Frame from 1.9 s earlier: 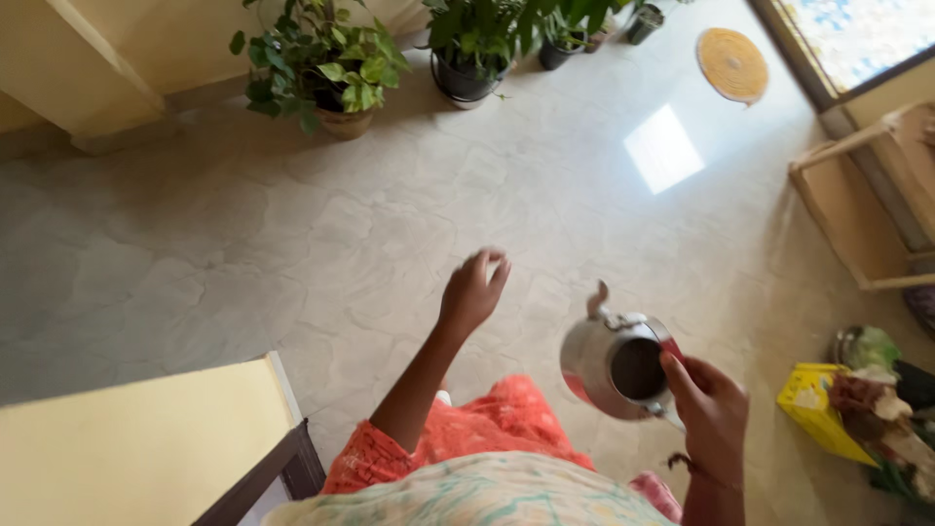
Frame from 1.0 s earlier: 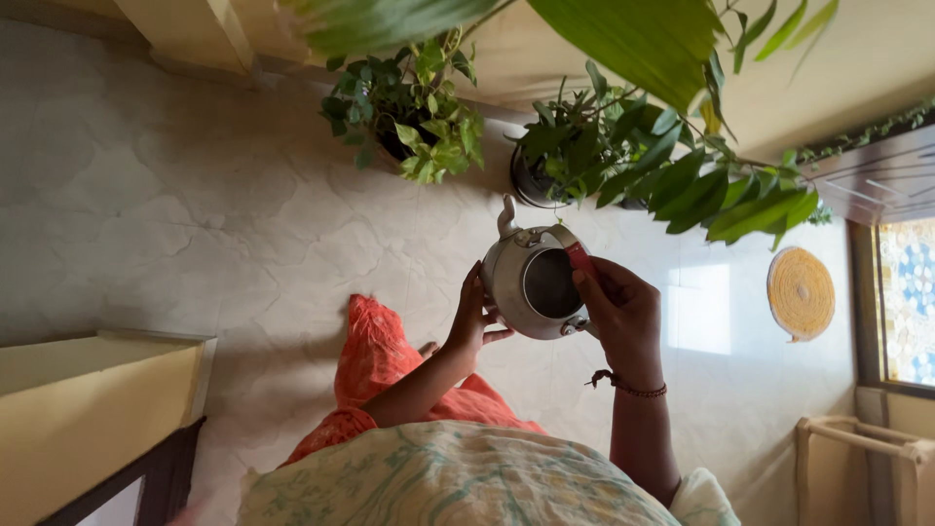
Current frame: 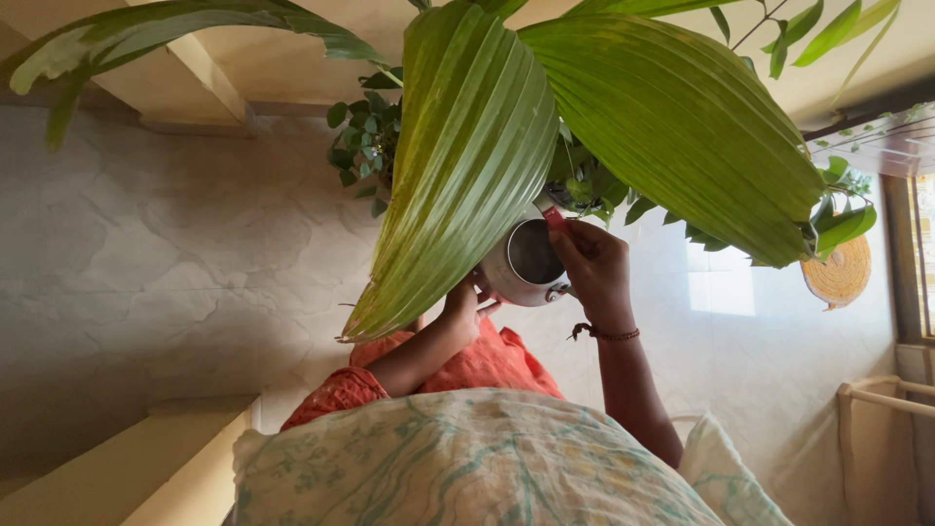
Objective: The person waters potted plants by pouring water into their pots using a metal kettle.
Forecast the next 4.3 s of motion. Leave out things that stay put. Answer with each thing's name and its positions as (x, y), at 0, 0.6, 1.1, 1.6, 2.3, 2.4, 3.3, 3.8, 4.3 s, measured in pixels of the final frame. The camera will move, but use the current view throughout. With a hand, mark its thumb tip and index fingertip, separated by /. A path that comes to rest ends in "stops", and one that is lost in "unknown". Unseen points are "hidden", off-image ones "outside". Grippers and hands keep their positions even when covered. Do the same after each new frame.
metal kettle with red handle: (526, 260) (504, 234) (518, 227) (538, 251) (501, 265) (489, 269) (417, 204) (425, 204) (418, 201)
left hand: (473, 266)/(483, 269) (446, 242)/(451, 237) (458, 242)/(459, 232) (474, 254)/(494, 261) (448, 266)/(469, 276) (435, 268)/(452, 278) (372, 225)/(399, 225) (386, 223)/(405, 226) (382, 229)/(398, 229)
right hand: (556, 235)/(555, 225) (520, 188)/(521, 183) (548, 202)/(548, 196) (578, 236)/(578, 222) (526, 248)/(526, 232) (515, 248)/(512, 240) (419, 162)/(419, 167) (427, 161)/(429, 167) (422, 158)/(426, 154)

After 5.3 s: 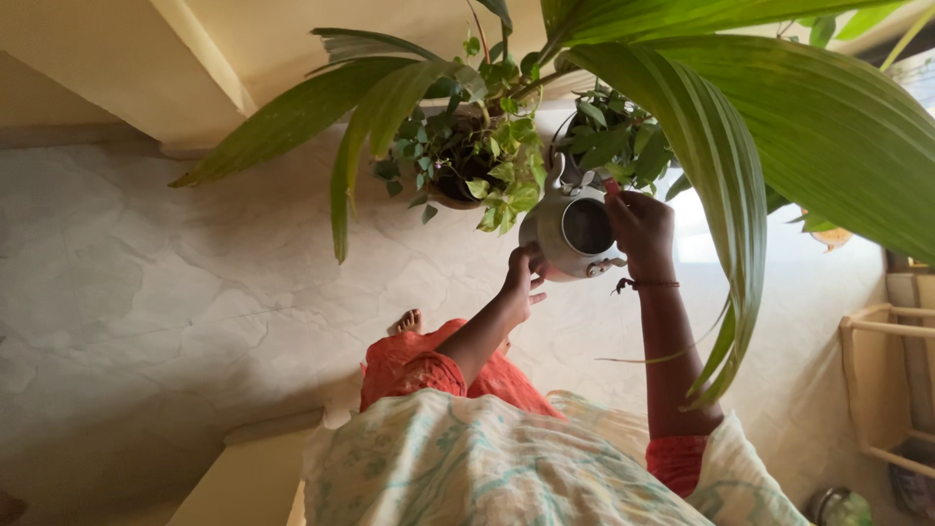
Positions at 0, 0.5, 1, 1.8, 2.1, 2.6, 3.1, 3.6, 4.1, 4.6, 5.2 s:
metal kettle with red handle: (571, 234) (577, 252) (594, 281) (621, 266) (617, 243) (633, 255) (647, 234) (679, 218) (673, 236) (678, 238) (669, 281)
left hand: (534, 249)/(535, 251) (523, 253)/(534, 260) (531, 282)/(535, 292) (551, 273)/(558, 278) (549, 247)/(557, 251) (559, 253)/(574, 263) (570, 236)/(578, 238) (603, 229)/(600, 218) (606, 237)/(607, 230) (606, 237)/(604, 232) (603, 275)/(607, 279)
right hand: (611, 197)/(605, 204) (628, 235)/(623, 233) (650, 268)/(643, 264) (682, 253)/(677, 243) (677, 228)/(675, 220) (689, 237)/(687, 233) (710, 216)/(708, 209) (744, 188)/(748, 177) (741, 218)/(730, 219) (747, 223)/(747, 225) (729, 262)/(724, 262)

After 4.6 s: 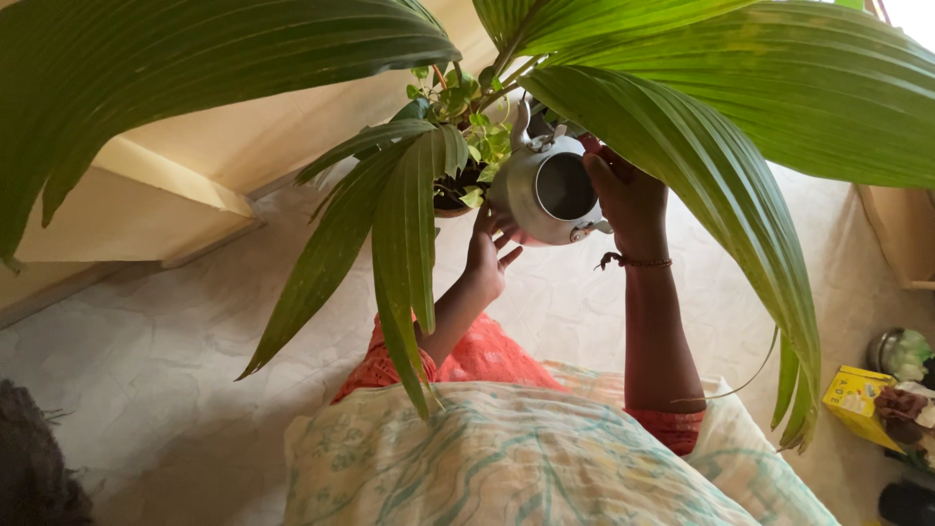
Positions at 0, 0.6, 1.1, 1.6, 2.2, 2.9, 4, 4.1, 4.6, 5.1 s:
metal kettle with red handle: (549, 191) (562, 237) (543, 247) (517, 218) (520, 193) (521, 181) (518, 197) (517, 196) (518, 191) (515, 177)
left hand: (489, 210)/(494, 201) (506, 247)/(515, 247) (500, 258)/(504, 260) (468, 234)/(477, 234) (462, 216)/(470, 211) (463, 210)/(469, 203) (464, 220)/(470, 219) (465, 220)/(470, 219) (463, 217)/(469, 214) (456, 206)/(460, 199)
right hand: (591, 161)/(594, 163) (595, 206)/(595, 206) (576, 223)/(574, 219) (548, 191)/(547, 188) (549, 159)/(547, 156) (549, 148)/(547, 133) (543, 164)/(542, 162) (543, 165)/(542, 163) (542, 159)/(540, 154) (548, 145)/(544, 137)

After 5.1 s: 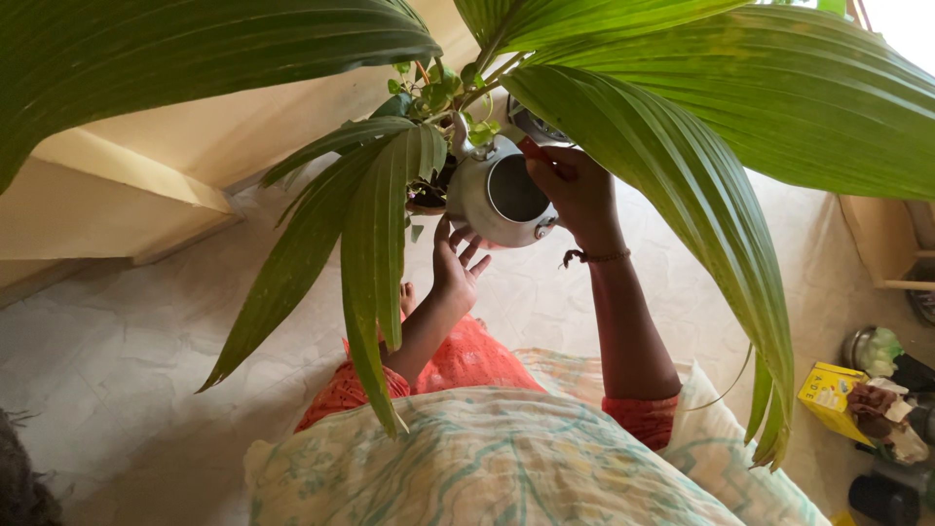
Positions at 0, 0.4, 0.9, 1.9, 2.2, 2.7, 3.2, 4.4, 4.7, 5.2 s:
metal kettle with red handle: (503, 194) (518, 211) (527, 250) (742, 149) (868, 41) outside outside outside outside outside
left hand: (443, 223)/(448, 214) (452, 228)/(462, 225) (461, 243)/(482, 249) (587, 135)/(628, 130) (627, 59)/(677, 52) (641, 20)/(699, 8) outside (503, 115)/(425, 15) (493, 130)/(402, 25) (506, 127)/(414, 34)
right hand: (533, 165)/(530, 157) (556, 189)/(555, 179) (568, 235)/(568, 215) outside outside outside unknown

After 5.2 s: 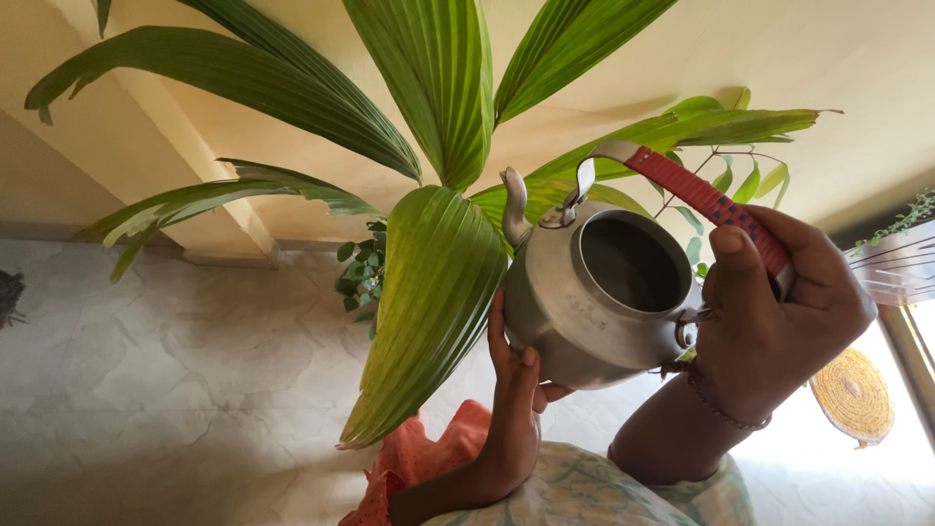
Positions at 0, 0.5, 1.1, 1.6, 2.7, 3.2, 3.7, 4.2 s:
metal kettle with red handle: (603, 292) (603, 294) (600, 294) (620, 305) (854, 507) outside (878, 484) (826, 448)
left hand: (526, 348)/(500, 297) (536, 358)/(496, 304) (543, 362)/(498, 306) (561, 376)/(511, 310) (768, 520)/(730, 420) (813, 478)/(778, 427) (764, 444)/(745, 408) (716, 418)/(706, 386)
right hand: (723, 229)/(744, 215) (719, 238)/(749, 223) (715, 231)/(739, 215) (772, 270)/(790, 254) outside outside outside outside

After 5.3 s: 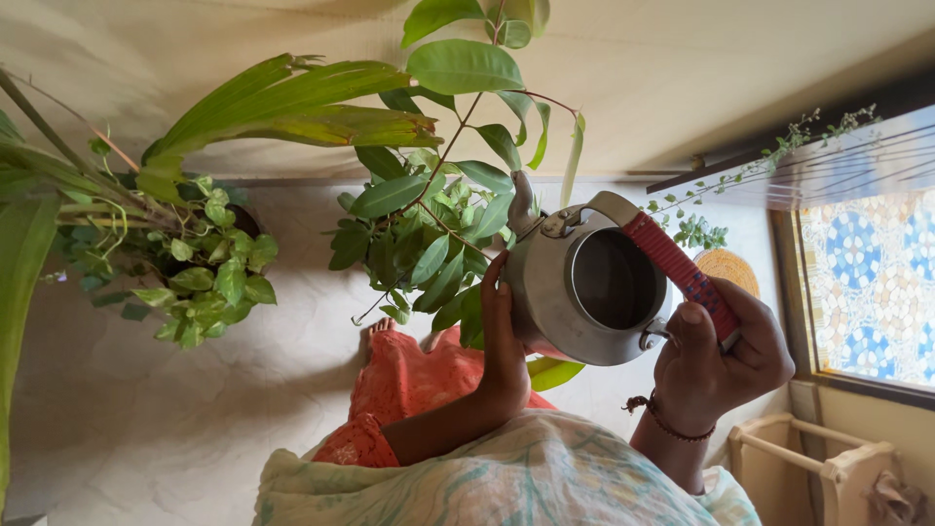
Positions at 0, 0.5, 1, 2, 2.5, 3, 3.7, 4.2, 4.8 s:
metal kettle with red handle: (589, 286) (584, 267) (583, 253) (569, 239) (565, 234) (561, 229) (562, 227) (581, 266) (591, 320)
left hand: (499, 291)/(505, 254) (497, 276)/(498, 243) (498, 265)/(496, 232) (486, 255)/(484, 222) (484, 251)/(484, 218) (481, 247)/(480, 214) (481, 245)/(478, 214) (502, 268)/(502, 238) (513, 309)/(514, 277)
right hand: (693, 297)/(709, 288) (688, 274)/(702, 261) (703, 257)/(714, 243) (680, 232)/(696, 220) (672, 222)/(686, 209) (668, 215)/(682, 201) (674, 220)/(686, 209) (685, 274)/(702, 261) (697, 354)/(711, 345)

